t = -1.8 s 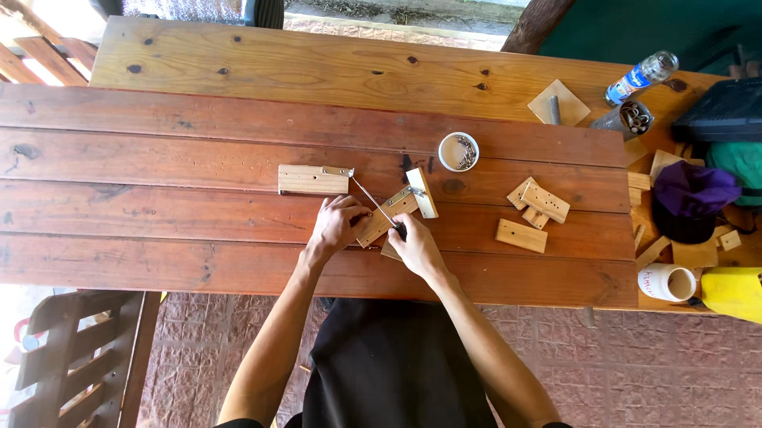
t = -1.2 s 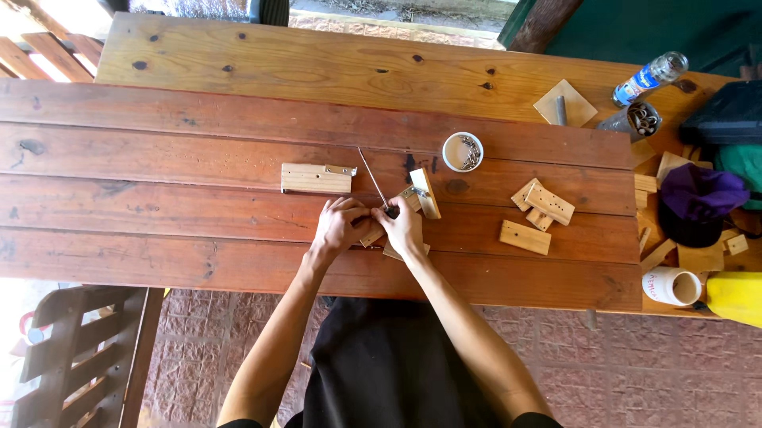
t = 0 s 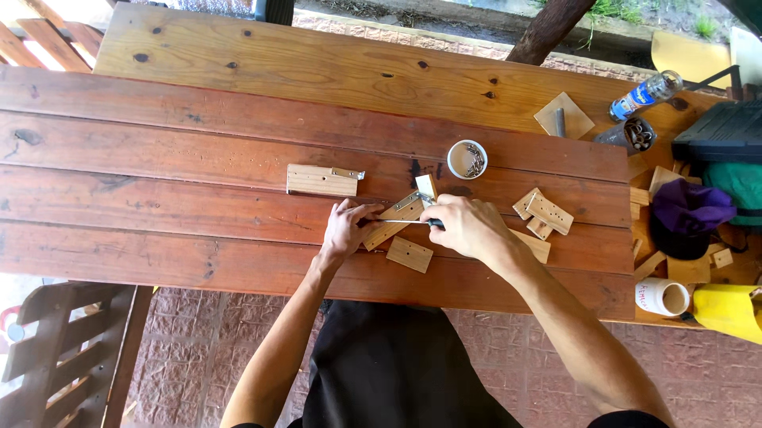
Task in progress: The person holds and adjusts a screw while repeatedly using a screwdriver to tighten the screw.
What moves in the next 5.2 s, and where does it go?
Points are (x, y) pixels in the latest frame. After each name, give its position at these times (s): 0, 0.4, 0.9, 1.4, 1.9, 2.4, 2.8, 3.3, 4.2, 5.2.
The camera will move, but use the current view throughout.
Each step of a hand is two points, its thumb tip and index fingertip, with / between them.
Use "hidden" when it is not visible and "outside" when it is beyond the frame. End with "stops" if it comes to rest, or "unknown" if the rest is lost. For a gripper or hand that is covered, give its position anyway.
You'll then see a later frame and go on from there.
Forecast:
left hand: (381, 223)/(381, 205) (379, 224)/(382, 205) (380, 225)/(381, 215) (378, 226)/(371, 220) stops
right hand: (436, 227)/(429, 225) (437, 225)/(432, 223) (403, 201)/(407, 207) (390, 202)/(392, 208) (374, 200)/(382, 201) (372, 200)/(380, 202) (381, 194)/(385, 196) (390, 195)/(391, 199) (387, 202)/(391, 205) (398, 208)/(396, 215)

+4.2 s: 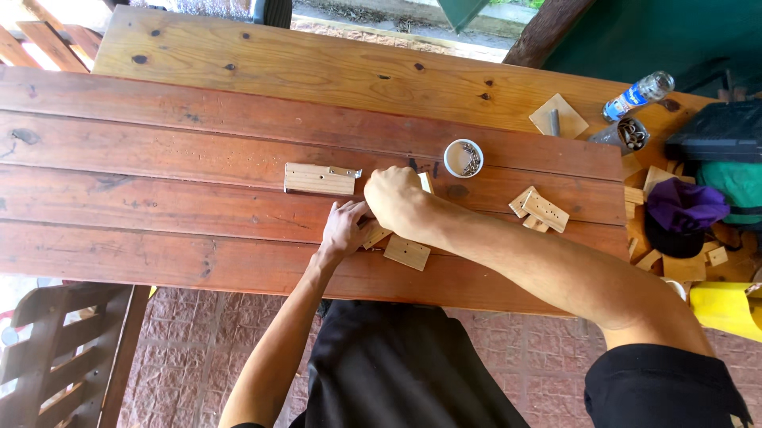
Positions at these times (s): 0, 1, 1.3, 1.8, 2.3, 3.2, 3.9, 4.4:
right hand: (384, 200)/(388, 203) (395, 205)/(393, 212) (387, 208)/(390, 216) (388, 206)/(388, 212) (387, 199)/(393, 204) (404, 205)/(409, 214) (416, 213)/(422, 216) (398, 212)/(404, 219)

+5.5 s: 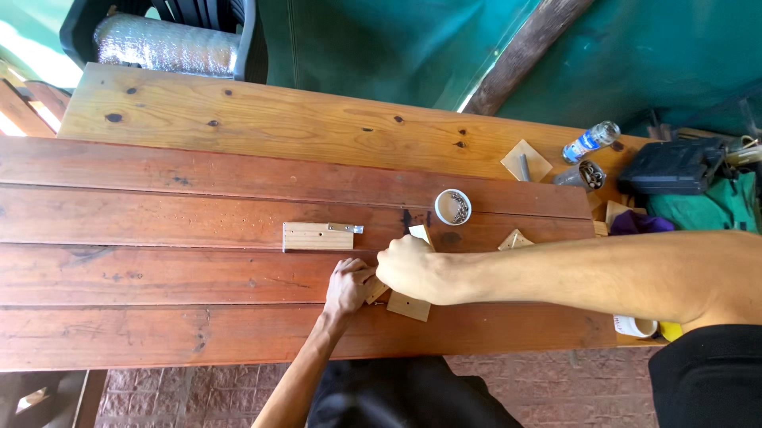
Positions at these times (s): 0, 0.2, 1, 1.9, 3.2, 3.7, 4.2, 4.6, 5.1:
right hand: (397, 268)/(403, 277) (403, 276)/(407, 277) (407, 275)/(412, 281) (403, 268)/(410, 278) (405, 274)/(413, 282) (402, 270)/(408, 275) (394, 273)/(402, 274) (384, 276)/(395, 273) (402, 272)/(409, 277)

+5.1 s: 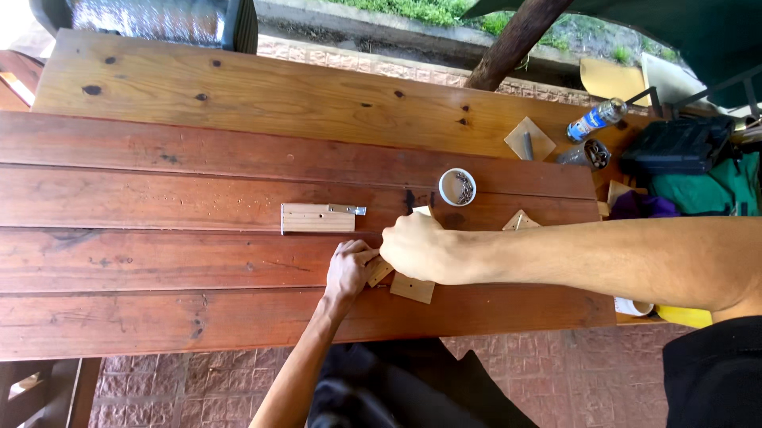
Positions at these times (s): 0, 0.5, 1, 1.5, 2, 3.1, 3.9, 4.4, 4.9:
screwdriver with black and green handle: hidden hidden hidden hidden (405, 240) (413, 270) (410, 275) (428, 237) (413, 250)
left hand: (380, 261)/(379, 254) (377, 259)/(377, 257) (381, 260)/(377, 255) (380, 257)/(379, 252) (366, 245)/(372, 236) (376, 252)/(379, 247) (376, 257)/(377, 251) (376, 261)/(375, 256) (374, 264)/(370, 260)
right hand: (408, 253)/(415, 258) (384, 261)/(405, 257) (405, 258)/(414, 262) (421, 242)/(431, 245) (427, 250)/(418, 245) (428, 286)/(420, 274) (424, 289)/(418, 270) (404, 233)/(404, 257) (390, 236)/(393, 262)

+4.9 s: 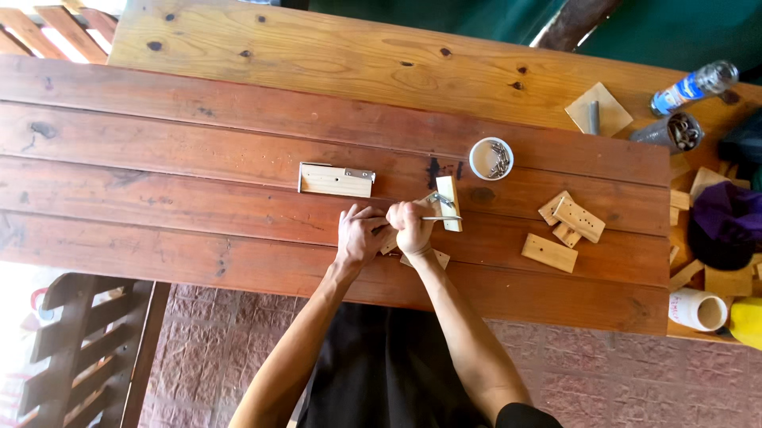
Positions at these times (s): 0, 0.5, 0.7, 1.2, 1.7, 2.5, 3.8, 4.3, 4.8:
right hand: (405, 201)/(407, 228) (395, 201)/(407, 228) (396, 203)/(408, 228) (395, 200)/(402, 224) (396, 187)/(401, 212) (403, 192)/(410, 216) (466, 239)/(463, 231) (461, 231)/(461, 230) (430, 205)/(431, 214)

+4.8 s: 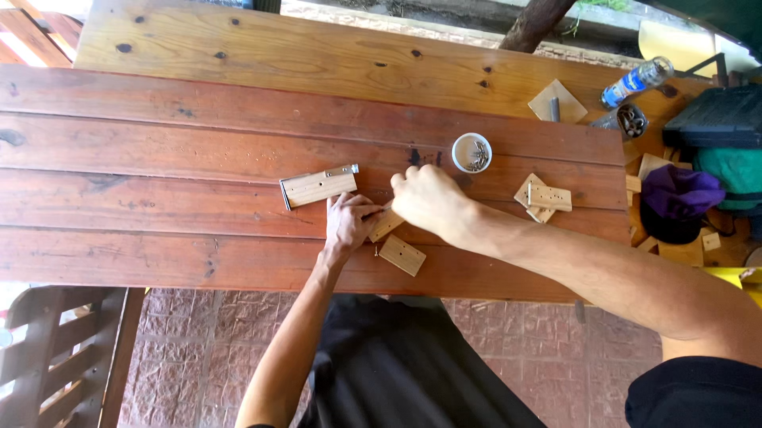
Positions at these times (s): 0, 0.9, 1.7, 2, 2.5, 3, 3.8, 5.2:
right hand: (409, 194)/(411, 202) (400, 200)/(402, 202) (408, 185)/(408, 190) (397, 198)/(401, 203) (385, 194)/(387, 193) (395, 193)/(397, 198) (391, 198)/(395, 205) (404, 202)/(410, 204)

